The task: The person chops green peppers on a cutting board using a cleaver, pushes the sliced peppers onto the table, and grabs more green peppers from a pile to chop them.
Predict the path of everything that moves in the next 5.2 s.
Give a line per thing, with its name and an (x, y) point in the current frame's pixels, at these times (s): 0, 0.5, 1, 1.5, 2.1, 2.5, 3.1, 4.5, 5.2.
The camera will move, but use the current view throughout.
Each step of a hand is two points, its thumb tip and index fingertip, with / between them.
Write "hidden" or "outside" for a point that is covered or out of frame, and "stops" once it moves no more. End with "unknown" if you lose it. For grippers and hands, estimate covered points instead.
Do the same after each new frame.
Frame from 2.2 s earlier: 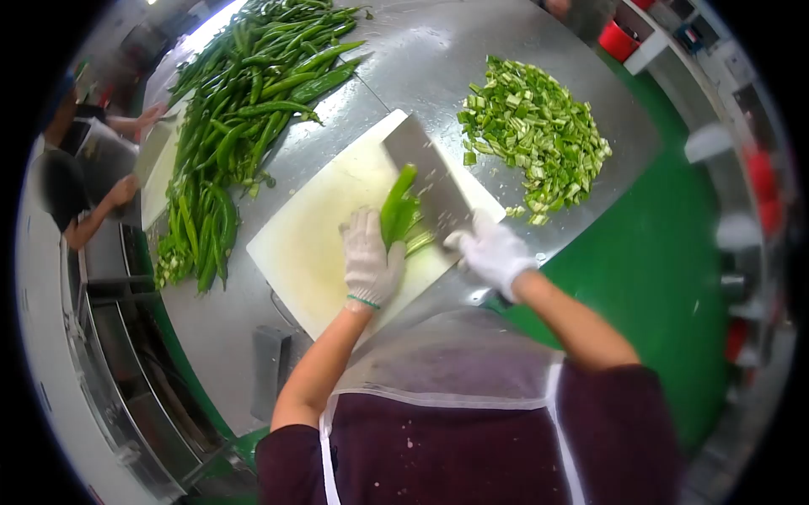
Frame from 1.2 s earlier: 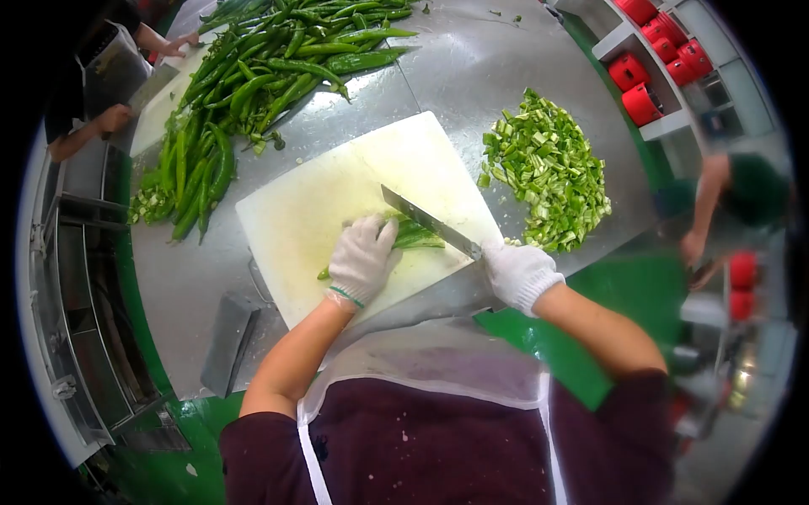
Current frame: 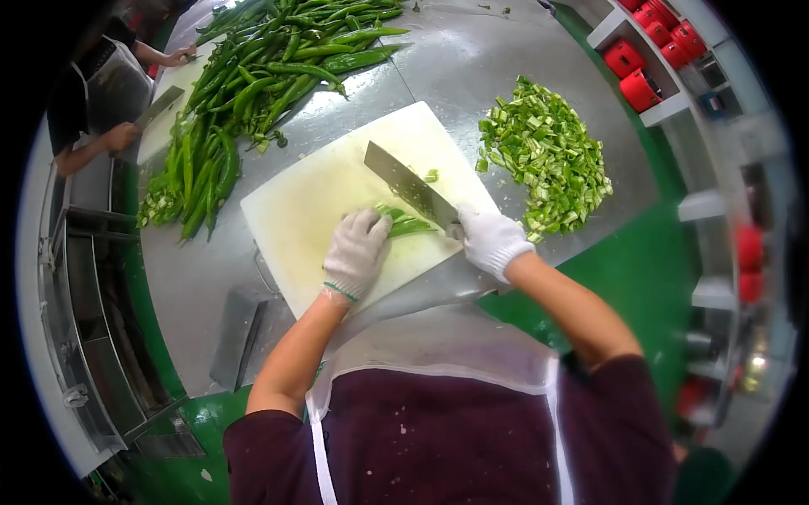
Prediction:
steel cleaver: (413, 188) (389, 204) (393, 218) (386, 207) (376, 212) (360, 233) (349, 247) (435, 232) (479, 115)
bunch of split green peppers: (392, 226) (387, 221) (385, 223) (375, 231) (363, 242) (379, 230) (387, 219) hidden hidden
left hand: (385, 241)/(388, 222) (378, 243)/(382, 228) (367, 248)/(369, 233) (358, 253)/(357, 237) (342, 258)/(342, 245) (340, 261)/(342, 253) (317, 278)/(313, 272) (309, 245)/(300, 231) (326, 104)/(322, 86)
right hand: (459, 233)/(463, 223) (442, 235)/(443, 226) (449, 243)/(449, 238) (450, 248)/(449, 238) (435, 252)/(435, 243) (421, 259)/(418, 253) (417, 266)/(411, 261) (477, 263)/(481, 251) (478, 149)/(481, 150)

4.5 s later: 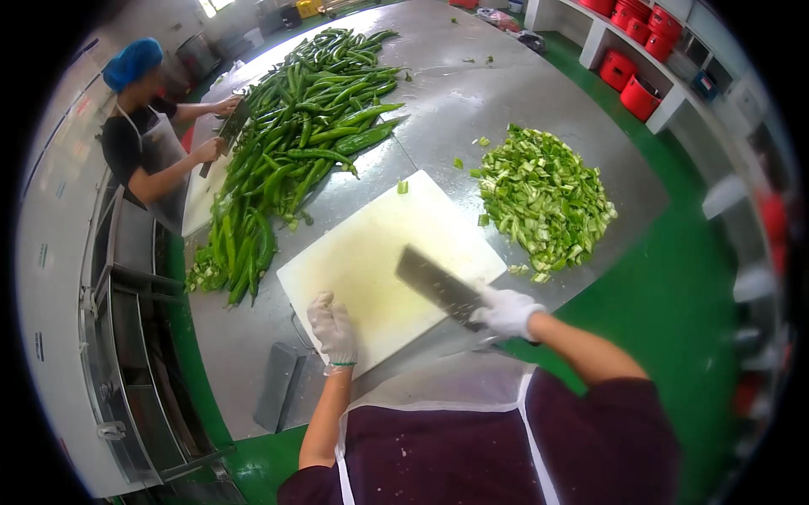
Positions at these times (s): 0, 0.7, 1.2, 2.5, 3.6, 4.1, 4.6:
steel cleaver: (441, 287) (468, 175) (471, 197) (456, 191) (455, 190) (460, 192) (454, 199)
bunch of three green peppers: hidden hidden hidden hidden (324, 206) (332, 225) (393, 286)
left hand: (337, 306)/(328, 296) (338, 187)/(333, 172) (349, 126)/(349, 106) (276, 241)/(261, 253) (318, 225)/(306, 213) (337, 246)/(320, 220) (398, 298)/(385, 269)
right hand: (480, 309)/(486, 298) (471, 207)/(476, 207) (461, 234)/(459, 233) (452, 227)/(459, 223) stops

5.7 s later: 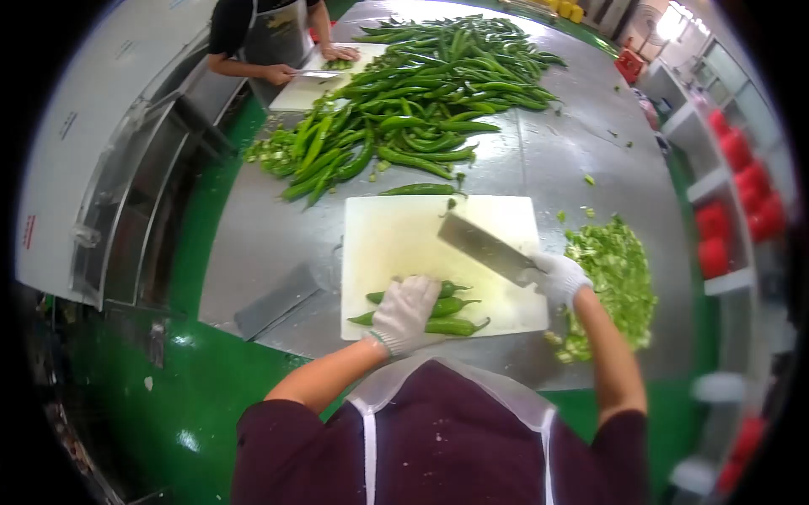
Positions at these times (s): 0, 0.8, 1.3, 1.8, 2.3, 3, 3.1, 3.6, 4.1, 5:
steel cleaver: (487, 249) (519, 263) (491, 256) (482, 272) (476, 268) (463, 284) (475, 290) (504, 170) (545, 308) (540, 308)
bunch of three green peppers: (427, 309) (446, 272) (442, 274) (439, 278) (436, 279) (414, 301) (406, 305) (438, 283) (496, 284) (495, 283)
left hand: (447, 329)/(437, 280) (455, 298)/(434, 246) (454, 298)/(436, 248) (454, 297)/(437, 249) (451, 297)/(433, 250) (423, 326)/(420, 274) (410, 335)/(411, 283) (443, 315)/(442, 260) (498, 302)/(501, 254) (496, 294)/(501, 253)
right hand: (525, 275)/(527, 271) (529, 313)/(537, 306) (502, 315)/(513, 307) (503, 325)/(511, 317) (496, 323)/(505, 316) (501, 316)/(507, 310) (518, 315)/(520, 308) (520, 220)/(522, 223) (525, 339)/(529, 342) (518, 339)/(519, 341)

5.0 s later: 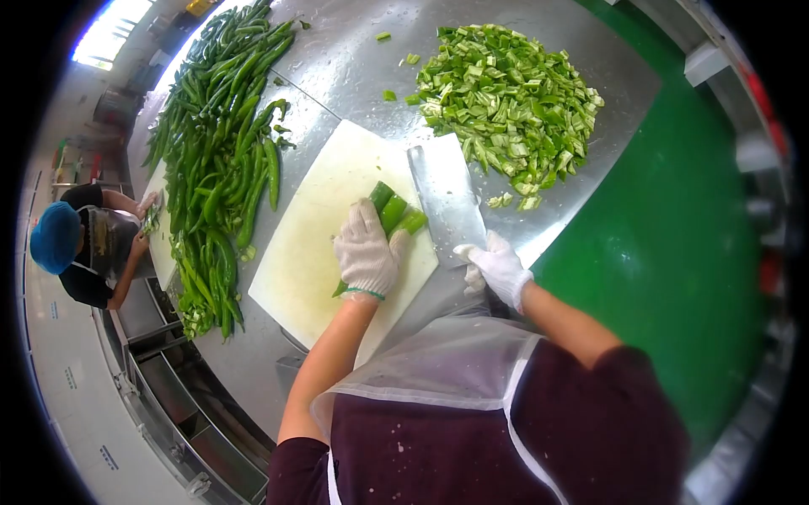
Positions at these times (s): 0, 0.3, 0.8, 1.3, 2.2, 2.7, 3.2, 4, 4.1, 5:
steel cleaver: (447, 199) (436, 187) (426, 181) (402, 177) (385, 225) (359, 251) (343, 251) (357, 182) (343, 212) (373, 208)
bunch of three green peppers: (386, 227) (384, 224) (384, 222) (381, 222) (372, 243) (364, 246) (358, 244) (355, 247) (354, 252) (348, 257)
left hand: (399, 233)/(360, 201) (400, 234)/(362, 200) (398, 235)/(362, 200) (391, 234)/(361, 200) (380, 257)/(339, 227) (388, 267)/(329, 230) (373, 261)/(320, 232) (388, 276)/(321, 239) (389, 280)/(321, 244) (380, 264)/(343, 225)
right hand: (457, 248)/(463, 245) (438, 238)/(444, 233) (429, 232)/(437, 233) (422, 226)/(432, 225) (412, 273)/(428, 261) (394, 296)/(411, 286) (380, 294)/(391, 278) (415, 198)/(415, 187) (403, 219)/(405, 210) (440, 242)/(447, 228)

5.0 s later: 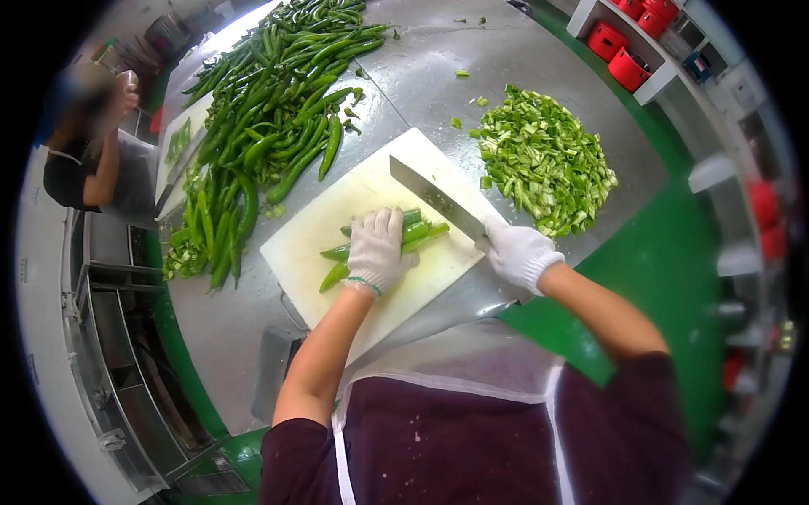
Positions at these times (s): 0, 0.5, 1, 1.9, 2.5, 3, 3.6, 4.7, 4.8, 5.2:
steel cleaver: (437, 201) (407, 202) (420, 225) (419, 232) (409, 215) (386, 224) (394, 246) (382, 254) (383, 252) (371, 232)
left hand: (413, 257)/(395, 210) (417, 256)/(395, 211) (399, 241)/(390, 227) (398, 243)/(388, 233) (384, 245)/(375, 236) (384, 246)/(375, 239) (368, 254)/(361, 249) (361, 253)/(355, 250) (367, 255)/(360, 253) (360, 253)/(353, 252)
right hand: (487, 244)/(492, 236) (457, 237)/(455, 232) (484, 266)/(482, 258) (480, 268)/(478, 263) (466, 253)/(467, 248) (444, 257)/(446, 253) (457, 275)/(457, 270) (438, 285)/(441, 277) (434, 284)/(437, 277) (414, 267)/(423, 260)

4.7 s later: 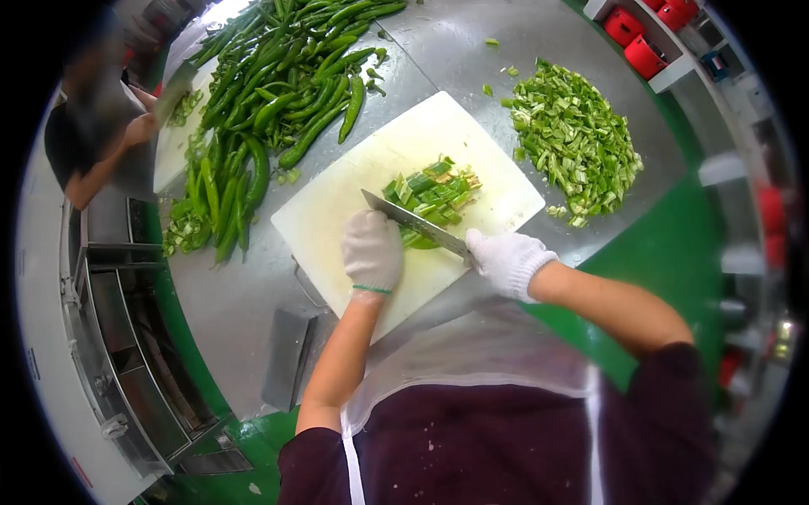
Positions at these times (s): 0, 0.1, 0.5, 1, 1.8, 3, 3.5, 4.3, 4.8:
steel cleaver: (416, 223) (415, 221) (403, 199) (388, 224) (385, 220) (369, 275) (404, 221) (547, 105) (551, 163)
bunch of three green peppers: (422, 208) (421, 205) (423, 203) (421, 203) (418, 207) (422, 216) (430, 210) (527, 125) hidden
left hand: (389, 222)/(383, 219) (395, 224)/(387, 221) (388, 222)/(380, 221) (390, 235)/(381, 234) (366, 240)/(358, 242) (347, 276)/(347, 284) (349, 280)/(335, 272) (360, 282)/(349, 269) (363, 279)/(354, 270)
right hand: (477, 259)/(479, 251) (472, 258)/(474, 250) (451, 239)/(460, 232) (451, 255)/(454, 247) (440, 255)/(443, 245) (436, 278)/(433, 268) (453, 267)/(454, 253) (548, 152)/(544, 149) (569, 202)/(567, 198)

